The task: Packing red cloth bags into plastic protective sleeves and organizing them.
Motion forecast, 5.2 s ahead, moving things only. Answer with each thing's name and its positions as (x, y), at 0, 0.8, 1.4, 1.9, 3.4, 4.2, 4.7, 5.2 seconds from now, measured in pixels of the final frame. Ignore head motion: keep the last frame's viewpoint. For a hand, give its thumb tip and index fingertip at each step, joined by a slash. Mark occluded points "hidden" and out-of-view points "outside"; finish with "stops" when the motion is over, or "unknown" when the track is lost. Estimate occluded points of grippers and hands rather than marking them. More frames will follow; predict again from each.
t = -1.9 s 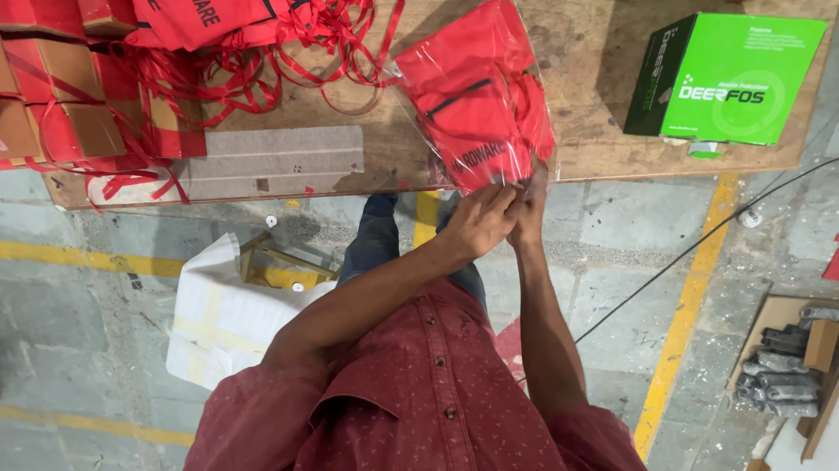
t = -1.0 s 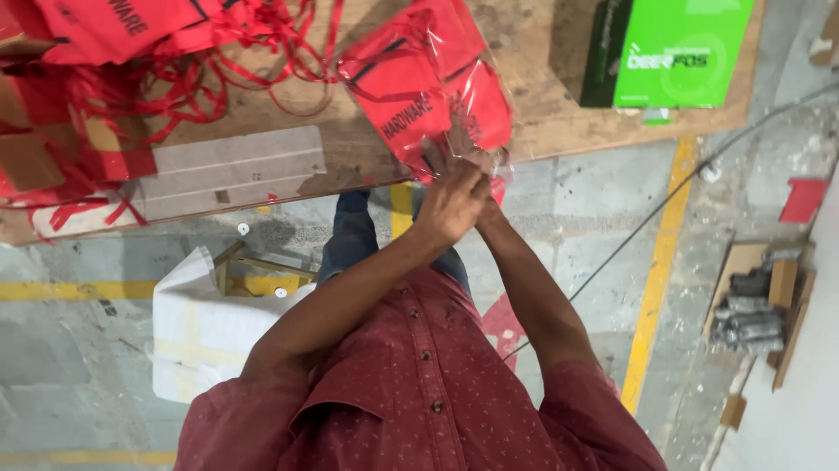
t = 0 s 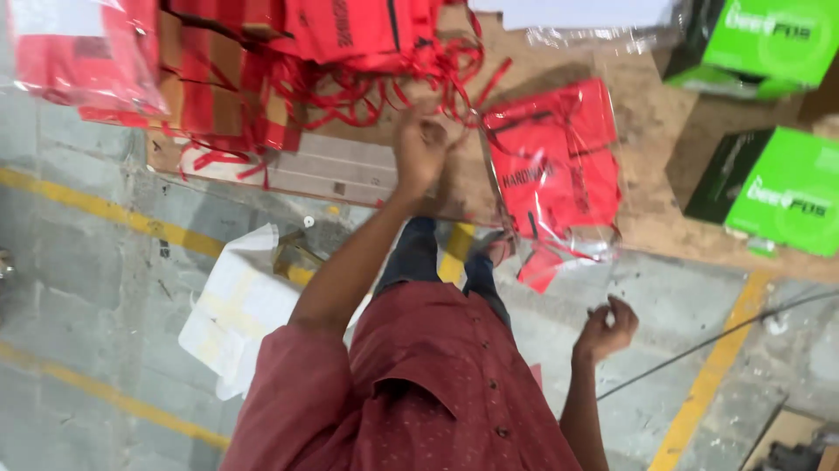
clear plastic sleeve of red bags: (553, 173) (553, 173) (553, 173) (553, 173) (584, 131) (585, 132) (584, 133) (587, 140)
red cloth hardware bag: (583, 183) (583, 183) (583, 183) (583, 183) (618, 145) hidden hidden hidden
red cloth hardware bag: (393, 21) (379, 20) (311, 52) (494, 270) (589, 250) (570, 175) (587, 167) (569, 169)
left hand: (445, 131)/(439, 107) (370, 17)/outside (324, 64)/(318, 35) (484, 248)/(500, 222) (590, 219)/(597, 210) (586, 233)/(593, 221) (589, 236)/(601, 222) (587, 235)/(600, 218)
right hand: (606, 308)/(612, 296) (558, 327)/(564, 319) (548, 279)/(556, 272) (507, 292)/(520, 243) (583, 242)/(573, 231) (574, 188)/(574, 171) (590, 176)/(591, 161) (574, 177)/(580, 163)

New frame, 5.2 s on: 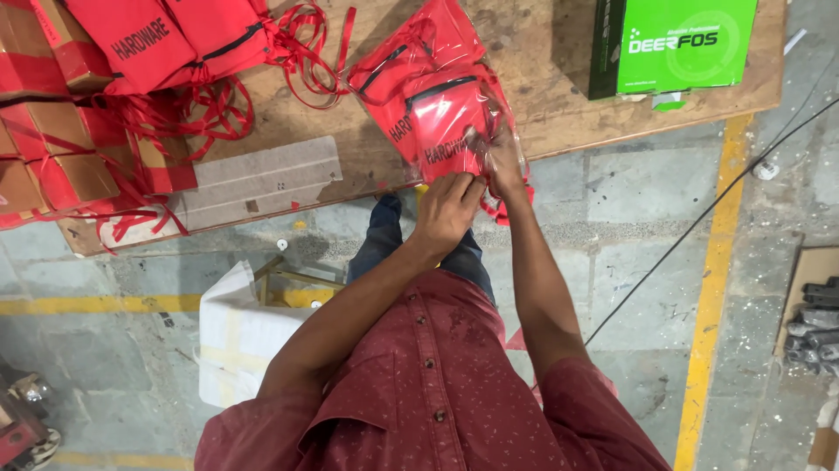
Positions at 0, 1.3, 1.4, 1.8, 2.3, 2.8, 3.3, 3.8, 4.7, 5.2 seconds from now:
clear plastic sleeve of red bags: (439, 98) (436, 96) (438, 96) (438, 95) (443, 94) (437, 95) (436, 97) (448, 106) (422, 93) (422, 93)
red cloth hardware bag: (448, 128) (461, 127) (457, 123) (463, 87) (465, 82) (458, 72) (458, 70) (463, 81) (423, 61) (423, 61)
red cloth hardware bag: (218, 26) (218, 26) (218, 26) (218, 26) (218, 26) (218, 26) (218, 26) (218, 26) (185, 2) (248, 132)
left hand: (477, 199)/(483, 178) (477, 207)/(482, 189) (474, 205)/(483, 188) (473, 206)/(480, 190) (477, 202)/(481, 190) (473, 204)/(477, 194) (472, 213)/(480, 198) (459, 192)/(461, 185) (219, 25)/(172, 22) (258, 147)/(262, 114)
right hand: (464, 132)/(471, 113) (487, 163)/(498, 143) (487, 154)/(496, 148) (484, 131)/(488, 123) (486, 121)/(495, 139) (476, 140)/(488, 123) (461, 160)/(462, 125) (458, 171)/(464, 134) (497, 290)/(503, 279) (472, 253)/(517, 236)

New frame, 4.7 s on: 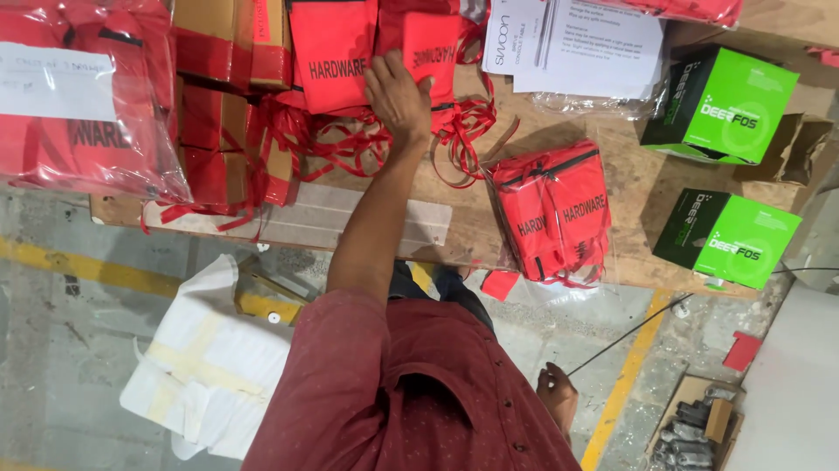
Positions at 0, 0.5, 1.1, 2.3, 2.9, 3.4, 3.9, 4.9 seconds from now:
clear plastic sleeve of red bags: (553, 216) (553, 216) (553, 216) (553, 216) (553, 216) (553, 216) (584, 203) (590, 209)
red cloth hardware bag: (578, 196) (578, 196) (578, 196) (578, 196) (578, 196) (578, 196) (606, 189) (612, 193)
red cloth hardware bag: (430, 55) (518, 219) (666, 367) (620, 369) (607, 363) (598, 343) (600, 319) (583, 271)
left hand: (429, 78)/(397, 58) (517, 233)/(515, 201) (606, 415)/(613, 365) (650, 332)/(643, 325) (609, 343)/(598, 341) (604, 298)/(594, 281) (597, 291)/(610, 283) (599, 300)/(610, 289)
right hand: (547, 371)/(551, 362) (586, 350)/(622, 345) (636, 362)/(647, 352) (621, 378)/(607, 350) (603, 369)/(592, 324) (599, 331)/(593, 318) (604, 312)/(599, 295) (591, 266)/(589, 253)

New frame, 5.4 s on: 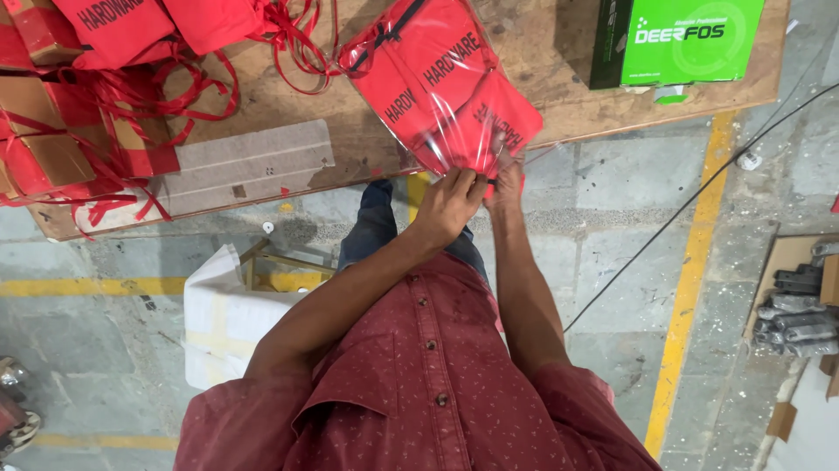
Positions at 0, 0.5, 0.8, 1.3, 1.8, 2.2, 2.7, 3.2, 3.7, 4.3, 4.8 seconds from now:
clear plastic sleeve of red bags: (439, 85) (442, 81) (435, 78) (422, 75) (445, 80) (434, 85) (429, 95) (423, 92) (422, 86) (429, 92) (433, 93)
red cloth hardware bag: (443, 50) (454, 46) (446, 41) (427, 37) (451, 40) (438, 46) (433, 57) (426, 55) (426, 43) (429, 48) (432, 48)
red cloth hardware bag: (488, 128) (487, 123) (482, 110) (462, 100) (480, 108) (464, 110) (463, 117) (458, 116) (453, 113) (460, 115) (463, 117)
left hand: (472, 193)/(478, 179) (473, 196)/(481, 178) (475, 188)/(481, 172) (452, 165)/(459, 142) (449, 183)/(456, 162) (435, 174)/(446, 150) (441, 168)/(443, 143) (449, 178)/(409, 135) (445, 188)/(406, 160) (445, 202)/(445, 190) (446, 205)/(446, 195)
right hand: (497, 139)/(495, 125) (486, 144)/(482, 139) (490, 128)/(486, 143) (475, 137)/(484, 131) (518, 133)/(552, 103) (501, 179)/(523, 174) (469, 196)/(464, 182) (486, 195)/(486, 187) (463, 165)/(486, 147) (472, 154)/(473, 139) (469, 157)/(468, 159)

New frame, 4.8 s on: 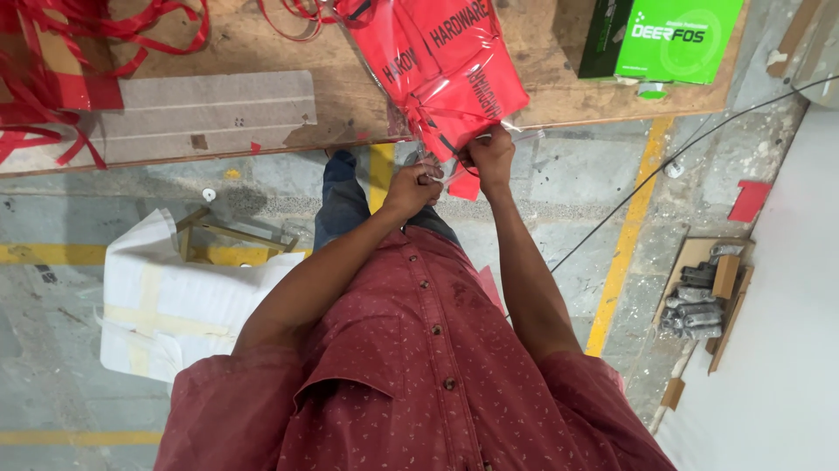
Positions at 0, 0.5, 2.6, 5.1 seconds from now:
clear plastic sleeve of red bags: (439, 72) (440, 72) outside outside
red cloth hardware bag: (455, 22) (457, 23) hidden outside
stool with white padded seat: (173, 314) (173, 314) (229, 316) hidden
left hand: (441, 186)/(441, 177) (444, 187)/(444, 183) (314, 315)/(321, 285) (318, 105)/(317, 102)
right hand: (471, 141)/(469, 143) (479, 152)/(467, 145) (623, 251)/(624, 242) (460, 75)/(465, 62)

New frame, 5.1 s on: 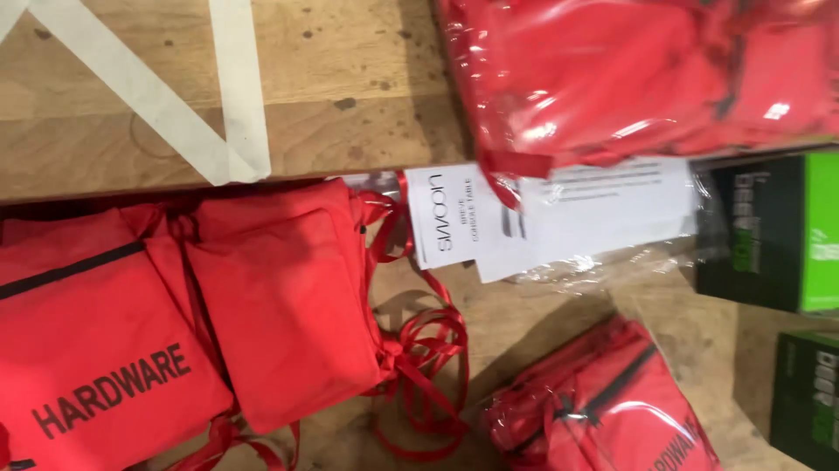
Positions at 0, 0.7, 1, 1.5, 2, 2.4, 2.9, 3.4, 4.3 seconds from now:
clear plastic sleeve of red bags: (603, 412) (603, 412) (603, 412) (578, 414) (595, 380) (608, 348) (618, 379) (607, 426) (592, 427)
red cloth hardware bag: (649, 425) (649, 425) (649, 425) (669, 430) (717, 390) (743, 349) (751, 401) (733, 466) outside
red cloth hardware bag: hidden (619, 452) (619, 452) (601, 453) (580, 385) (595, 368) (622, 401) (604, 423) (591, 411)
left hand: (320, 390)/(316, 380) outside outside outside outside outside/(461, 452) outside outside outside
right hand: (510, 333)/(512, 316) (578, 446)/(583, 431) outside outside/(716, 414) outside/(746, 406) outside outside outside outside

